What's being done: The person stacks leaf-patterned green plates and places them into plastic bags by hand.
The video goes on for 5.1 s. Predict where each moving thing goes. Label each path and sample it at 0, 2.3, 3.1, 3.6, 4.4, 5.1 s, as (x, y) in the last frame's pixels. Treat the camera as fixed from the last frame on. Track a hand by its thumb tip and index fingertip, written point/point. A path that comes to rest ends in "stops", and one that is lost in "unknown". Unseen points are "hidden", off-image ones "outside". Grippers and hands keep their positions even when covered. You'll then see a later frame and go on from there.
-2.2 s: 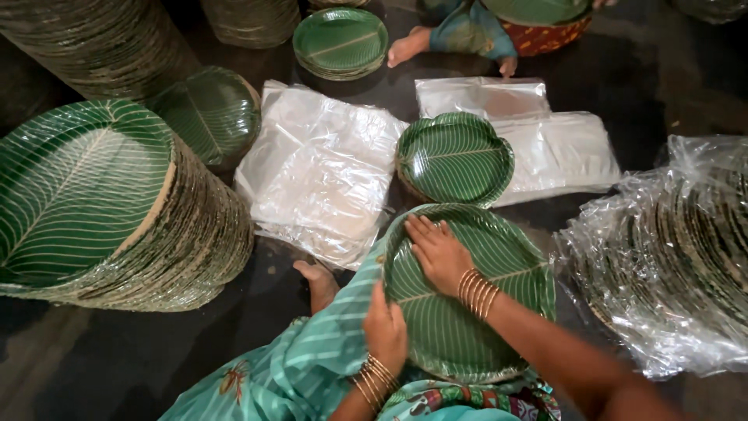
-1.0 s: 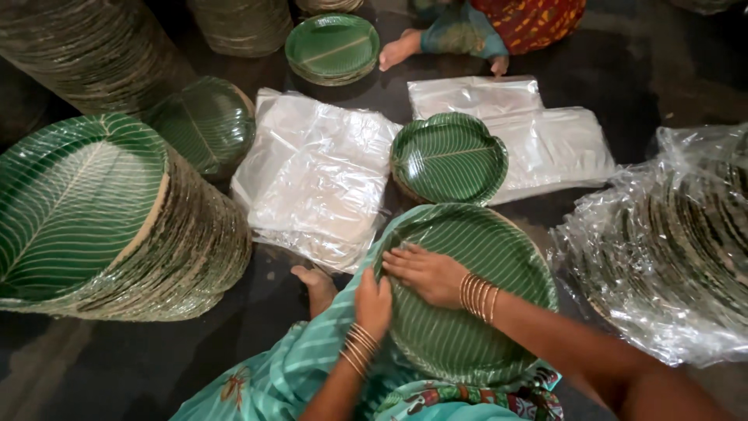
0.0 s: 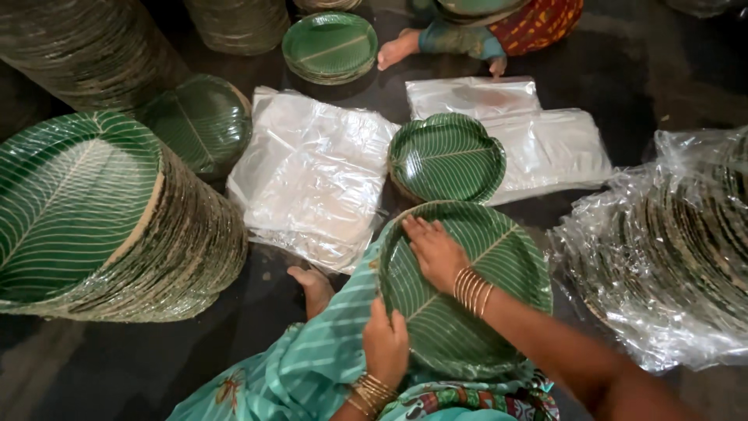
stack of green leaf-patterned plates: (465, 289) (466, 279) (466, 276) (475, 273) (476, 281) (470, 272)
left hand: (396, 311)/(386, 297) (330, 310)/(324, 292) unknown
right hand: (412, 252)/(401, 226) (409, 263)/(398, 238) (408, 263)/(397, 239) (415, 266)/(404, 242) (406, 278)/(395, 257) (401, 275)/(388, 254)

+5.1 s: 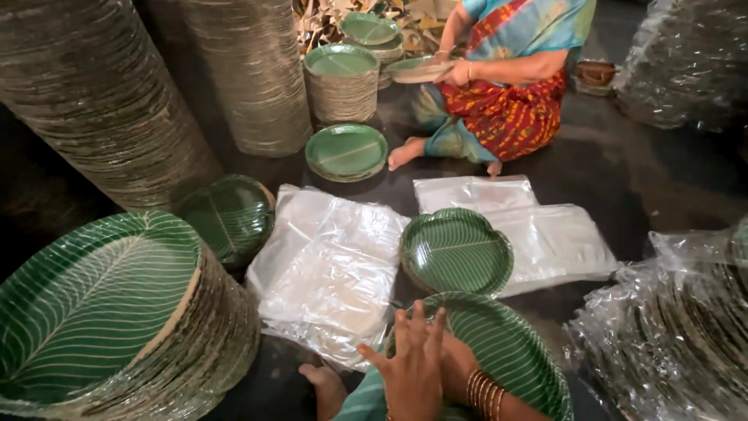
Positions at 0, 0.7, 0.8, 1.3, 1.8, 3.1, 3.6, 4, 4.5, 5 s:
stack of green leaf-patterned plates: (485, 365) (476, 371) (477, 366) (478, 366) (479, 365) (467, 366) (466, 362) (457, 362) (474, 362) (467, 366)
left hand: (434, 345)/(436, 310) (433, 353)/(451, 324) (434, 352)/(449, 320) (435, 353)/(445, 323) (411, 344)/(403, 313) unknown
right hand: (413, 368)/(399, 343) (405, 375)/(397, 334) (408, 371)/(399, 331) (410, 372)/(402, 332) (418, 356)/(407, 328) (403, 364)/(396, 332) (403, 365)/(393, 334) (396, 365)/(383, 342) (412, 348)/(410, 324) (375, 379)/(372, 343)

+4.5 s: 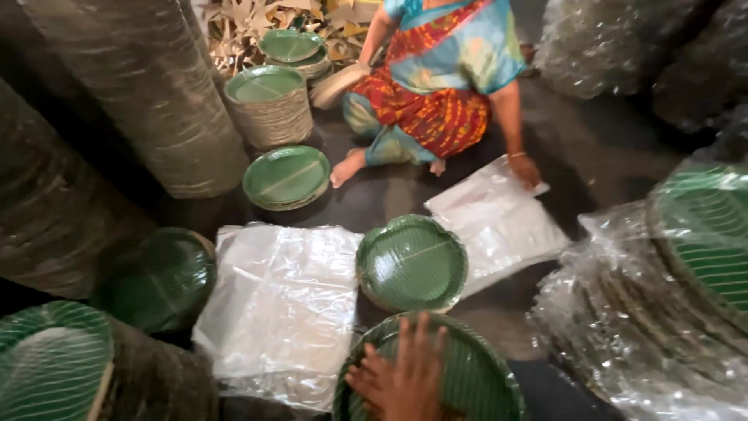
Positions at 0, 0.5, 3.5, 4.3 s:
stack of green leaf-patterned plates: (435, 377) (429, 383) (425, 369) (417, 368)
left hand: (419, 353)/(427, 325) (422, 358)/(434, 322) (344, 415)/(344, 381) (358, 418)/(346, 390)
right hand: (371, 375)/(365, 351) (338, 418)/(327, 381) (366, 415)/(342, 394) (352, 408)/(328, 390)

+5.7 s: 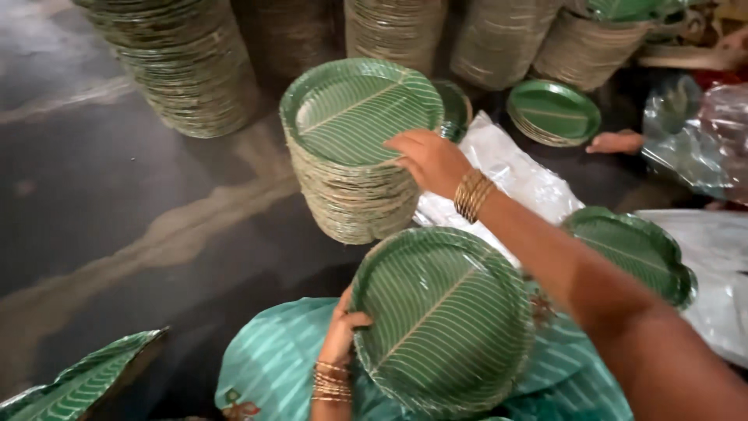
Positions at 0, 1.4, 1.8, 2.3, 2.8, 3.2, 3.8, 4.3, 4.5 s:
stack of green leaf-patterned plates: (442, 320) (448, 316) (448, 312) (439, 309) (538, 349) (555, 363) (572, 388) stops
few green plates with tan edge: (362, 112) (367, 102) (372, 98) (435, 184) (543, 327) (550, 344) (559, 381) (563, 377) (557, 382)
left hand: (367, 321)/(367, 281) (376, 316)/(373, 278) (374, 316)/(372, 279) (366, 286)/(366, 267) (443, 315)/(455, 301) (460, 311)/(482, 298) (503, 387)/(477, 338) (498, 367)/(479, 336) (499, 349)/(482, 325)
right hand: (401, 163)/(391, 143) (381, 167)/(370, 153) (393, 150)/(375, 134) (474, 267)/(443, 245) outside/(515, 394) outside/(521, 410) (512, 337)/(536, 294) (538, 318)/(549, 287) (524, 348)/(516, 312)

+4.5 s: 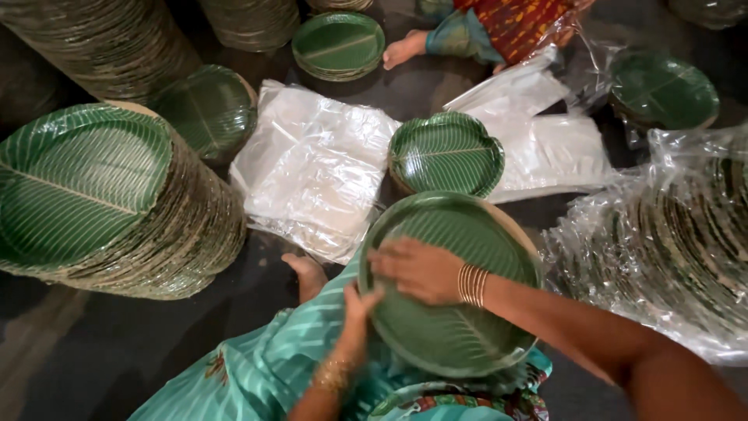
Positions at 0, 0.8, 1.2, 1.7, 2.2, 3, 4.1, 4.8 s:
stack of green leaf-patterned plates: (450, 289) (437, 288) (438, 304) (445, 294) (454, 281) (442, 328) (423, 283) (410, 254)
few green plates with tan edge: (450, 283) (441, 280) (436, 292) (498, 110) (586, 98) hidden hidden hidden
left hand: (381, 296)/(366, 279) (377, 295)/(367, 276) (374, 299)/(340, 260) (371, 269)/(351, 245) (373, 260)/(365, 241) (320, 241)/(308, 223) (378, 291)/(369, 278) (347, 247)/(347, 260)
right hand: (399, 283)/(378, 257) (400, 251)/(384, 223) (438, 206)/(440, 191) (609, 119)/(640, 88) (637, 139)/(720, 102) (522, 204)/(514, 195) (472, 230)/(469, 194) (415, 315)/(386, 288)

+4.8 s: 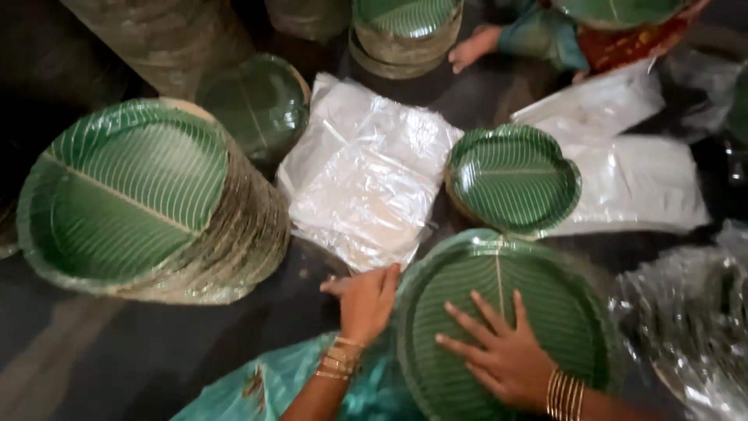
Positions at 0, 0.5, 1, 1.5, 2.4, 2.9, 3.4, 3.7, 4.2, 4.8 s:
stack of green leaf-patterned plates: (505, 333) (488, 288) (489, 292) (520, 356) stops
clear plastic bag: (365, 170) (365, 170) (366, 185) (467, 287) (481, 276) (475, 288) (439, 244) (486, 250) (465, 290) (442, 241)
left hand: (395, 272)/(392, 283) (411, 228)/(402, 214) (384, 173)/(389, 175) (389, 253)/(397, 254) (495, 332)/(480, 290) (411, 271)/(415, 267) (321, 174)/(312, 172) (412, 206)/(406, 180) (443, 263)/(416, 218) (353, 182)/(365, 199)
right hand: (469, 364)/(439, 330) (447, 324)/(441, 313) (450, 337)/(442, 322) (547, 290)/(501, 285) (478, 308)/(474, 297) (488, 293)/(494, 297) (523, 291)/(536, 282) (485, 286)/(519, 243) (480, 231)/(468, 217) (525, 207)/(519, 201)

